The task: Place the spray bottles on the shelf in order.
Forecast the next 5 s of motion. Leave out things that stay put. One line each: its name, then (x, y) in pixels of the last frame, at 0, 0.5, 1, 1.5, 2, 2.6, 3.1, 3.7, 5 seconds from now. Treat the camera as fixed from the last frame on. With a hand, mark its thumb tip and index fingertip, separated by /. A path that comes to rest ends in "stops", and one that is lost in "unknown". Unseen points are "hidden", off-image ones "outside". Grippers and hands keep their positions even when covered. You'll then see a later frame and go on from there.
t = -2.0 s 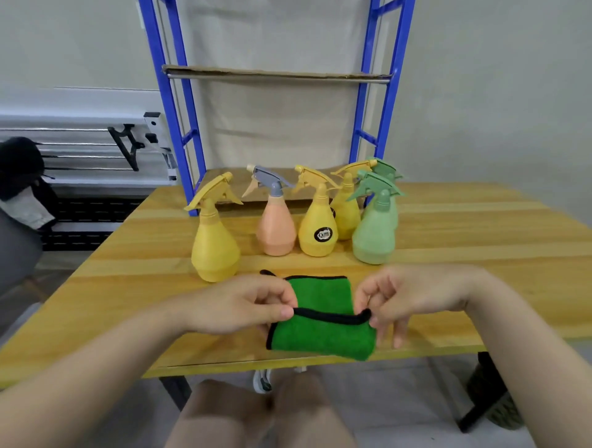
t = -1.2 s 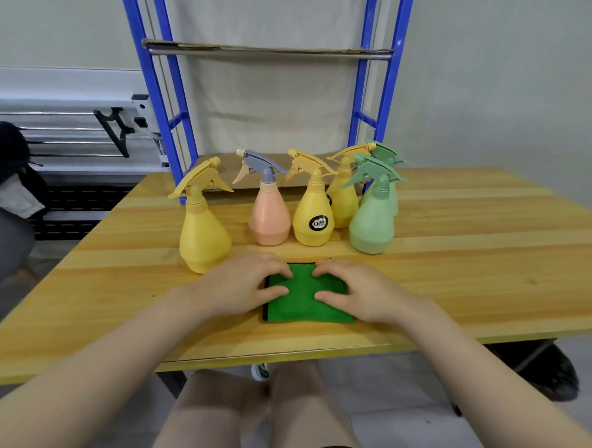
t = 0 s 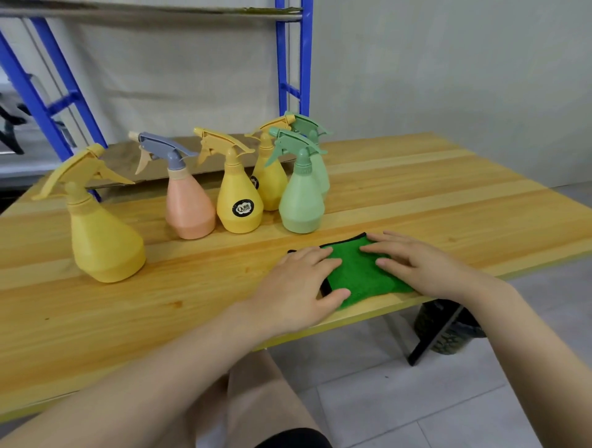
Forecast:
green cloth with black trim: (361, 272) (372, 263) stops
yellow spray bottle: (102, 234) (102, 234) (102, 234) (67, 204) (59, 106) (118, 133) (111, 133) stops
pink spray bottle: (189, 200) (189, 200) (189, 200) (189, 200) (189, 200) (189, 200) (189, 200) (183, 200) (187, 123)
left hand: (349, 286)/(343, 251) (242, 257)/(245, 233) (86, 269)/(78, 269) (49, 232)/(32, 202) (48, 131)/(26, 105) (118, 153)/(91, 128) (111, 158)/(90, 135) (169, 216)/(168, 185) (192, 143)/(175, 121)
right hand: (376, 261)/(357, 248) (266, 241)/(256, 243) (130, 255)/(135, 225) (74, 223)/(95, 193) (59, 105)/(83, 100) (128, 138)/(130, 142) (123, 129)/(138, 135) (135, 140)/(146, 129) (177, 82)/(173, 78)

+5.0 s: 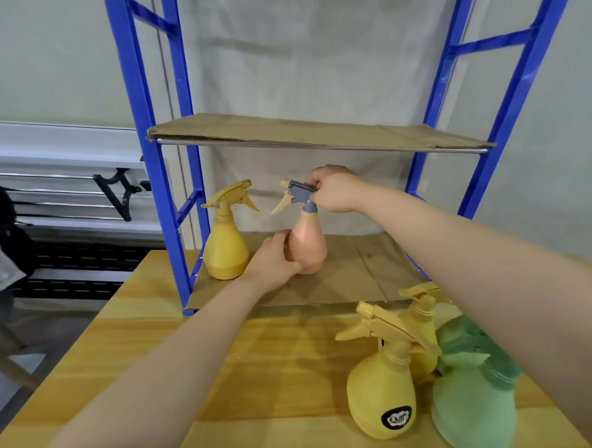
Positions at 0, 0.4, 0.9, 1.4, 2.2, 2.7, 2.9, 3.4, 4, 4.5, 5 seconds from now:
yellow spray bottle: (382, 388) (382, 388) (382, 388) (386, 391) (360, 285) (383, 248) (380, 246) (385, 244) (392, 255) stops
yellow spray bottle: (423, 344) (423, 344) (423, 344) (423, 344) (423, 344) (423, 344) (423, 344) (423, 344) (416, 346) (412, 340) (375, 313)
left hand: (310, 264)/(291, 231) (308, 265)/(287, 236) (296, 279)/(286, 250) (349, 400)/(348, 348) (355, 321)/(337, 273) (382, 270)/(365, 242) (379, 266)/(362, 240) (379, 264)/(357, 238) (393, 314)/(393, 307) (415, 375)/(382, 318) (380, 354)/(347, 297)
right hand: (313, 202)/(306, 194) (308, 206)/(305, 192) (336, 228)/(328, 225) (388, 333)/(383, 293) (385, 242)/(373, 228) (391, 202)/(387, 196) (394, 205)/(389, 198) (401, 207)/(395, 179) (421, 294)/(411, 265) (430, 278)/(422, 277) (406, 228)/(393, 209)

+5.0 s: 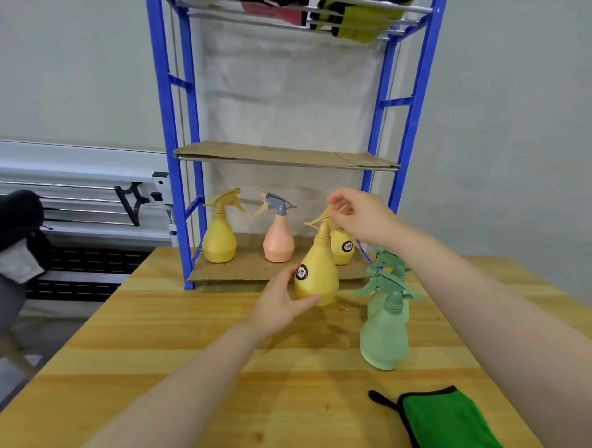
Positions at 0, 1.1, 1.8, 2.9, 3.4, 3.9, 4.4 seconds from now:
yellow spray bottle: (317, 270) (214, 109) (208, 116) stops
green spray bottle: (385, 334) (385, 334) (385, 334) (385, 334) (385, 334) (382, 328) (347, 261)
left hand: (319, 297)/(302, 264) (194, 177)/(188, 146) (188, 181)/(188, 151) (274, 277)/(281, 258) (359, 352)/(356, 316) (380, 350)/(364, 311) (338, 287)/(329, 259)
right hand: (331, 212)/(326, 201) (192, 116)/(224, 102) (192, 120)/(222, 115) (324, 263)/(324, 263) (408, 324)/(427, 289) (377, 354)/(395, 313) (343, 288)/(357, 252)

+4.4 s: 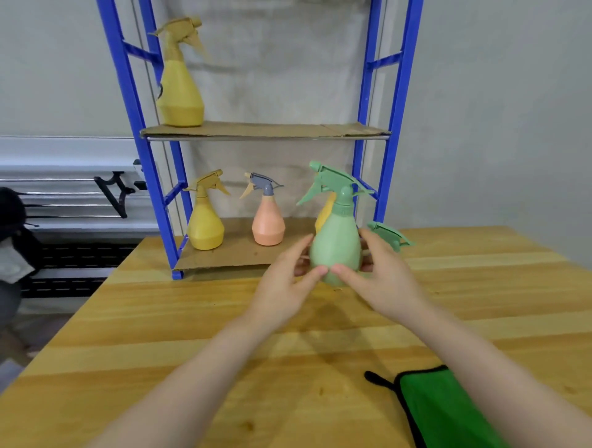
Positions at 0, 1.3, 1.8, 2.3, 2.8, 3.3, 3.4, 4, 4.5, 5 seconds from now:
green spray bottle: (336, 238) (271, 94) stops
green spray bottle: (385, 249) (385, 249) (385, 249) (385, 249) (385, 249) (386, 278) (386, 277) (367, 153) (348, 96) (344, 98)
left hand: (326, 267)/(317, 238) (265, 109)/(252, 110) (268, 113)/(252, 108) (284, 155)/(277, 132) (346, 265)/(341, 245) (363, 310)/(365, 274) (366, 312)/(364, 275) (354, 185)/(343, 163) (314, 132)/(323, 100) (317, 138)/(325, 131)
right hand: (331, 268)/(347, 229) (269, 109)/(278, 101) (272, 110)/(285, 103) (304, 162)/(309, 137) (405, 255)/(419, 224) (380, 300)/(404, 272) (378, 299)/(399, 271) (356, 183)/(380, 154) (341, 110)/(361, 93) (339, 110)/(356, 102)

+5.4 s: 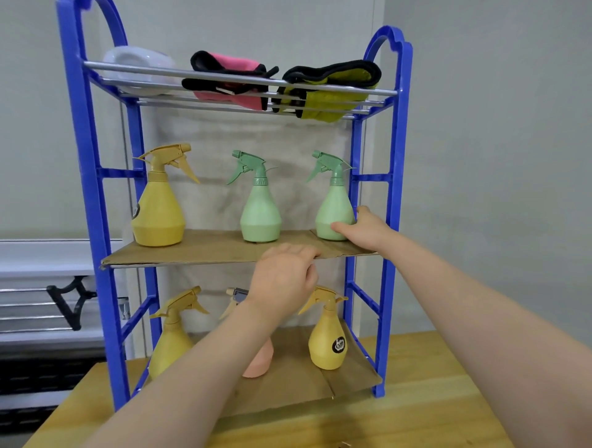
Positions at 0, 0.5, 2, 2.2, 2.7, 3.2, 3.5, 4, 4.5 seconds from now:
yellow spray bottle: (171, 344) (171, 344) (165, 355) (165, 354) (169, 357) (166, 352) stops
pink spray bottle: (261, 357) (261, 357) (261, 357) (261, 357) (261, 357) (261, 357) (261, 357) (261, 357) (248, 341)
left hand: (307, 266)/(313, 257) (282, 318)/(291, 276) outside/(122, 416) outside/(122, 417) outside/(124, 418) outside/(122, 415) outside/(123, 418) outside/(125, 421) outside/(199, 412)
right hand: (331, 225)/(352, 217) (334, 283)/(349, 247) (173, 350)/(189, 324) (170, 345)/(186, 320) (146, 349)/(186, 325) (158, 346)/(174, 325) (151, 347)/(177, 322) (204, 365)/(214, 337) (253, 356)/(265, 336)

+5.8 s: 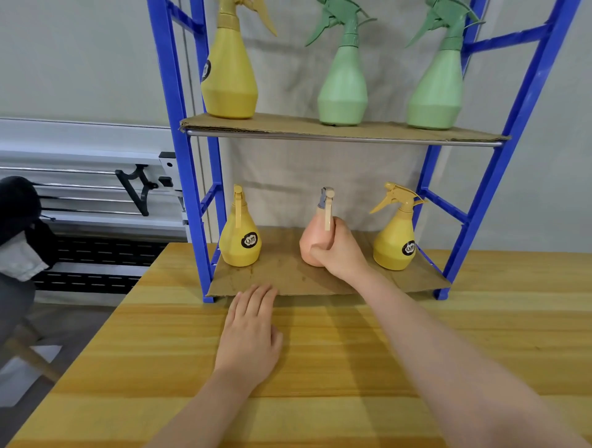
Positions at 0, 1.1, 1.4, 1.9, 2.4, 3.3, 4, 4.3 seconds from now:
left hand: (269, 328)/(273, 290) (290, 309)/(287, 278) (328, 322)/(328, 288) (330, 327)/(328, 294) (329, 327)/(327, 294) (329, 327)/(328, 295) (322, 312)/(315, 275) (274, 272)/(271, 231)
right hand: (312, 247)/(325, 223) (358, 246)/(366, 223) (398, 254)/(410, 235) (392, 253)/(412, 233) (369, 242)/(402, 219) (380, 253)/(401, 225) (384, 276)/(409, 250) (339, 269)/(356, 232)

